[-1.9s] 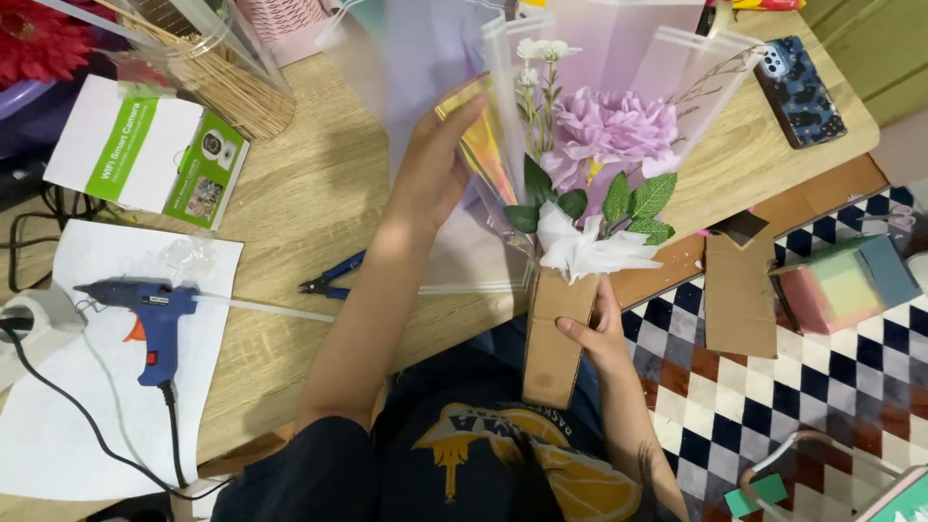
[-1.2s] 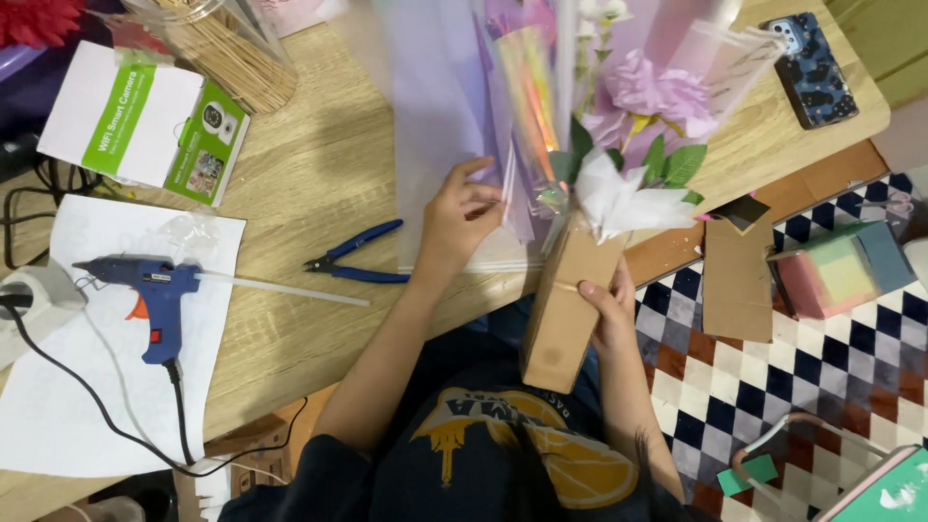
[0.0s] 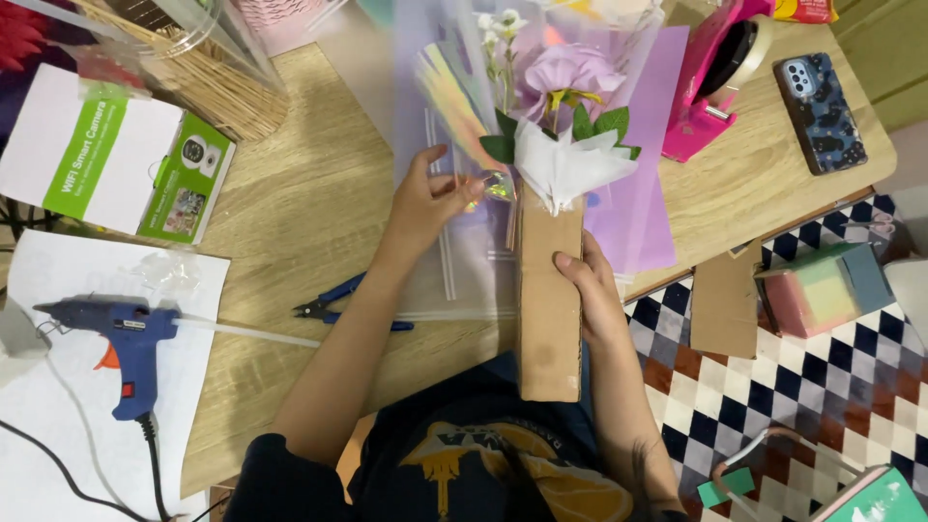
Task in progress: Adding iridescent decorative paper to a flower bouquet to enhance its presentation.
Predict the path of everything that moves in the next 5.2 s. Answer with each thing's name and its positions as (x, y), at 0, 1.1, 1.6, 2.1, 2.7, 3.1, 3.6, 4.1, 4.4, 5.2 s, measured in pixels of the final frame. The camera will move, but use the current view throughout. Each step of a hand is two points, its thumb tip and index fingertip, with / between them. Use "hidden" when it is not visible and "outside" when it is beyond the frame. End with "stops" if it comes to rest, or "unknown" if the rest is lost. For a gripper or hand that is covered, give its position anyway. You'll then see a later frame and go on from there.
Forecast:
iridescent cellophane sheet: hidden (232, 136) (264, 179) (632, 174) (797, 194) (804, 206) (735, 214) (673, 191) (708, 213) (743, 256)
left hand: (483, 186)/(442, 149) (106, 163)/(131, 123) (90, 137)/(173, 116) unknown
right hand: (557, 256)/(561, 224) (543, 254)/(554, 225) (629, 262)/(659, 233) (667, 254)/(695, 213) (790, 298)/(820, 288) (844, 351)/(820, 282) (698, 311)/(745, 294) (652, 319)/(687, 275) (690, 342)/(737, 275) (731, 323)/(740, 291)

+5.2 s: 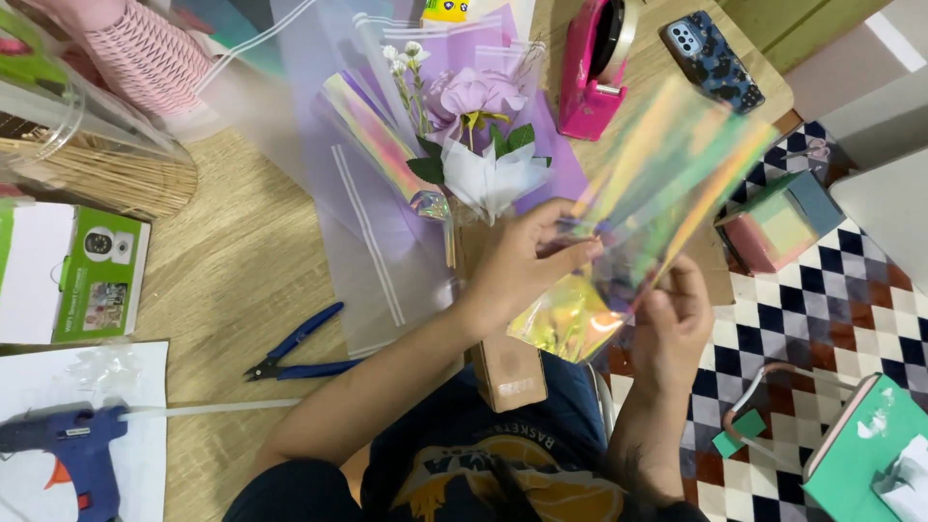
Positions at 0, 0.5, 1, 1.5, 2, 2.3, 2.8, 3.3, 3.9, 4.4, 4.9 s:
purple flower bouquet with cardboard base: (483, 162) (483, 162) (483, 162) (483, 162) (483, 162) (483, 162) (483, 162) (483, 162) (483, 162) (473, 170) (593, 241)
iridescent cellophane sheet: (645, 218) (703, 248) (706, 271) (680, 295) (675, 296) (689, 259) (726, 198) (717, 170) (717, 196) (719, 210) (747, 193)
left hand: (605, 251)/(599, 221) (615, 291)/(602, 283) (605, 294)/(590, 288) (577, 291)/(591, 280) (577, 291)/(577, 273) (581, 272)/(572, 266) (592, 249)/(596, 235) (598, 251)/(601, 242) (452, 231)/(405, 225) (498, 261)/(413, 219) (589, 347)/(563, 296)
right hand: (653, 283)/(658, 249) (731, 263)/(738, 247) (775, 266)/(782, 274) (770, 270)/(763, 260) (781, 253)/(786, 242) (839, 237)/(813, 208) (594, 272)/(614, 251) (615, 260)/(623, 247) (635, 268)/(644, 265) (635, 279)/(645, 275) (625, 289)/(637, 272)

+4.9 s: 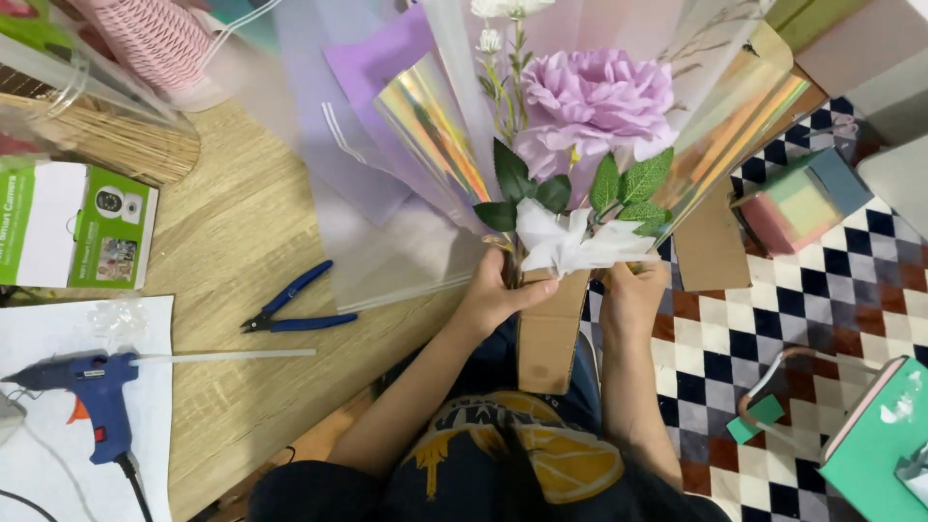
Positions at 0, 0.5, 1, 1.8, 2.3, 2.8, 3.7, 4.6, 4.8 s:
purple flower bouquet with cardboard base: (573, 203) (615, 243) (640, 256) (633, 246) (635, 253) (620, 248) (617, 255) (622, 256) (616, 251)
iridescent cellophane sheet: (718, 145) (757, 194) (780, 213) (766, 219) (760, 222) (750, 214) (753, 219) (747, 217) (737, 216)
left hand: (559, 297)/(537, 252) (587, 322)/(587, 289) (615, 320)/(614, 273) (608, 308)/(600, 264) (614, 317)/(613, 274) (604, 311)/(604, 274) (597, 319)/(601, 280) (601, 322)/(600, 270) (599, 315)/(599, 266)
right hand: (601, 247)/(613, 231) (627, 263)/(639, 249) (656, 272)/(666, 257) (656, 295)/(656, 275) (645, 293)/(659, 277) (627, 296)/(643, 274) (628, 280)/(645, 277) (627, 294)/(643, 277) (626, 285)/(641, 270)

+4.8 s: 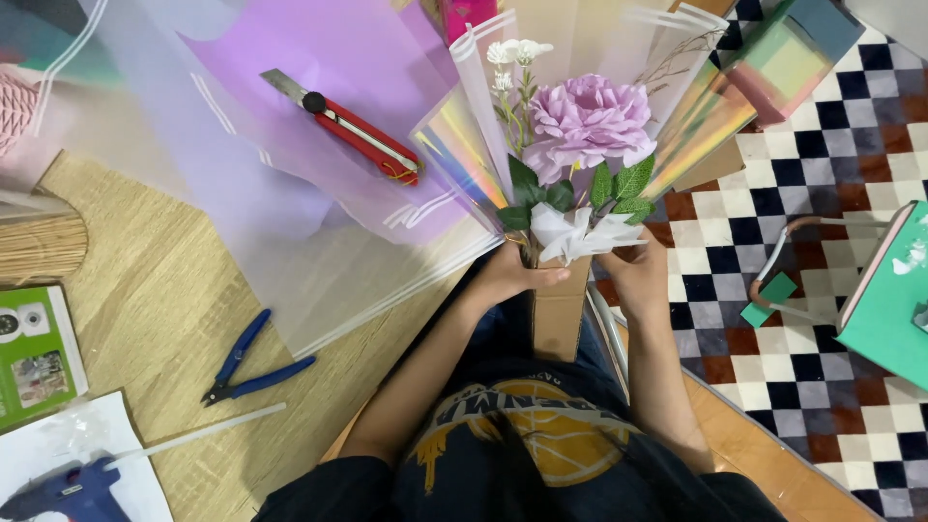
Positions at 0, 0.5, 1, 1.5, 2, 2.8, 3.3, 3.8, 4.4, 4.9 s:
purple flower bouquet with cardboard base: (576, 199) (570, 198) (571, 194) (567, 199) (568, 194) (619, 214) (500, 118) (271, 141) (258, 152) (258, 152)
iridescent cellophane sheet: (696, 133) (698, 142) (690, 135) (690, 138) (684, 131) (733, 102) (759, 134) (648, 132) (630, 150) (648, 210)
left hand: (568, 282)/(559, 224) (574, 275)/(556, 220) (574, 275)/(557, 224) (559, 281)/(549, 228) (557, 266)/(545, 243) (597, 297)/(583, 246) (488, 237)/(463, 216) (273, 220)/(279, 238) (566, 289)/(515, 220) (556, 295)/(566, 276)
right hand: (590, 241)/(604, 219) (591, 241)/(595, 235) (584, 266)/(593, 240) (557, 284)/(595, 241) (559, 281)/(592, 243) (641, 238)/(637, 229) (690, 225)/(704, 215) (609, 232)/(630, 210) (571, 267)/(603, 228) (687, 209)/(693, 210)

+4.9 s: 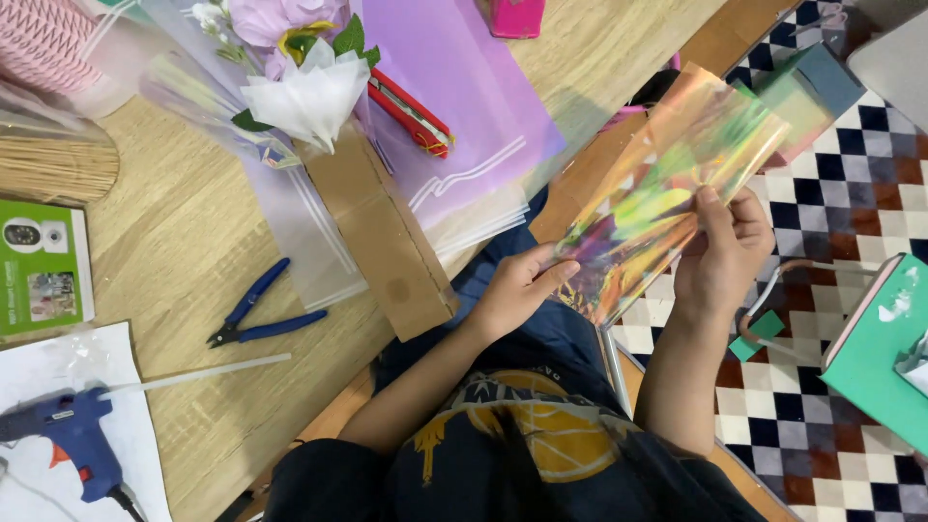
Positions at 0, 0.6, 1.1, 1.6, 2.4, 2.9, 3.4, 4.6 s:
iridescent cellophane sheet: (670, 191) (632, 243) (631, 239) (637, 189) (625, 234) (638, 245) (673, 160) (699, 157)
left hand: (573, 266)/(582, 253) (552, 269)/(553, 256) (552, 262)/(558, 258) (565, 242)/(569, 230) (546, 253)/(556, 237) (554, 274)/(565, 254) (566, 254)/(558, 216) (274, 198)/(241, 198)
right hand: (707, 192)/(712, 194) (675, 177)/(666, 170) (677, 178)/(676, 165) (707, 175)/(684, 165) (664, 193)/(672, 206) (696, 209)/(704, 196) (615, 254)/(639, 264) (647, 250)/(653, 254)

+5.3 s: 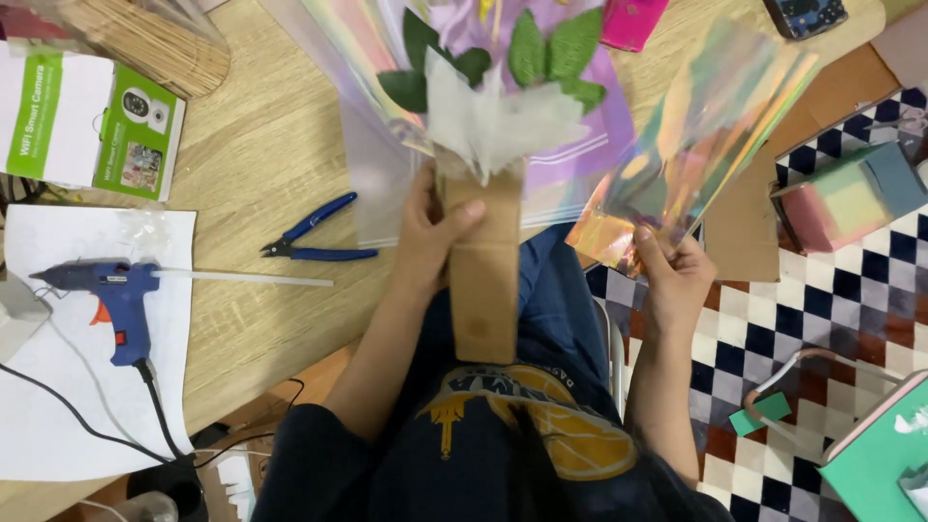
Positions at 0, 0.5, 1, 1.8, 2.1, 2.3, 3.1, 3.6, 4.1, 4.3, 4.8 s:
purple flower bouquet with cardboard base: (490, 94) (655, 178) (682, 215) (702, 242) (697, 249) (686, 232) (687, 249) (680, 247) (677, 245) stops
iridescent cellophane sheet: (696, 152) (808, 142) (826, 195) (853, 252) (848, 250) (849, 217) (846, 252) (828, 263) (820, 250) (823, 244) (809, 246)
left hand: (496, 203)/(450, 154) (610, 281)/(599, 207) (638, 290)/(632, 227) (640, 301)/(646, 237) (630, 303)/(633, 242) (633, 297)/(632, 241) (629, 311)/(635, 258) (623, 308)/(632, 255) (621, 310)/(627, 255) (621, 306)/(626, 255) (627, 305)/(630, 251)
right hand: (638, 231)/(646, 240) (658, 246)/(664, 252) (675, 273)/(674, 274) (680, 295)/(689, 285) (715, 307)/(712, 274) (695, 298)/(686, 296) (674, 283)/(684, 279) (668, 290)/(686, 282) (672, 287)/(677, 289) (674, 286)/(682, 290) (659, 280)/(679, 271)

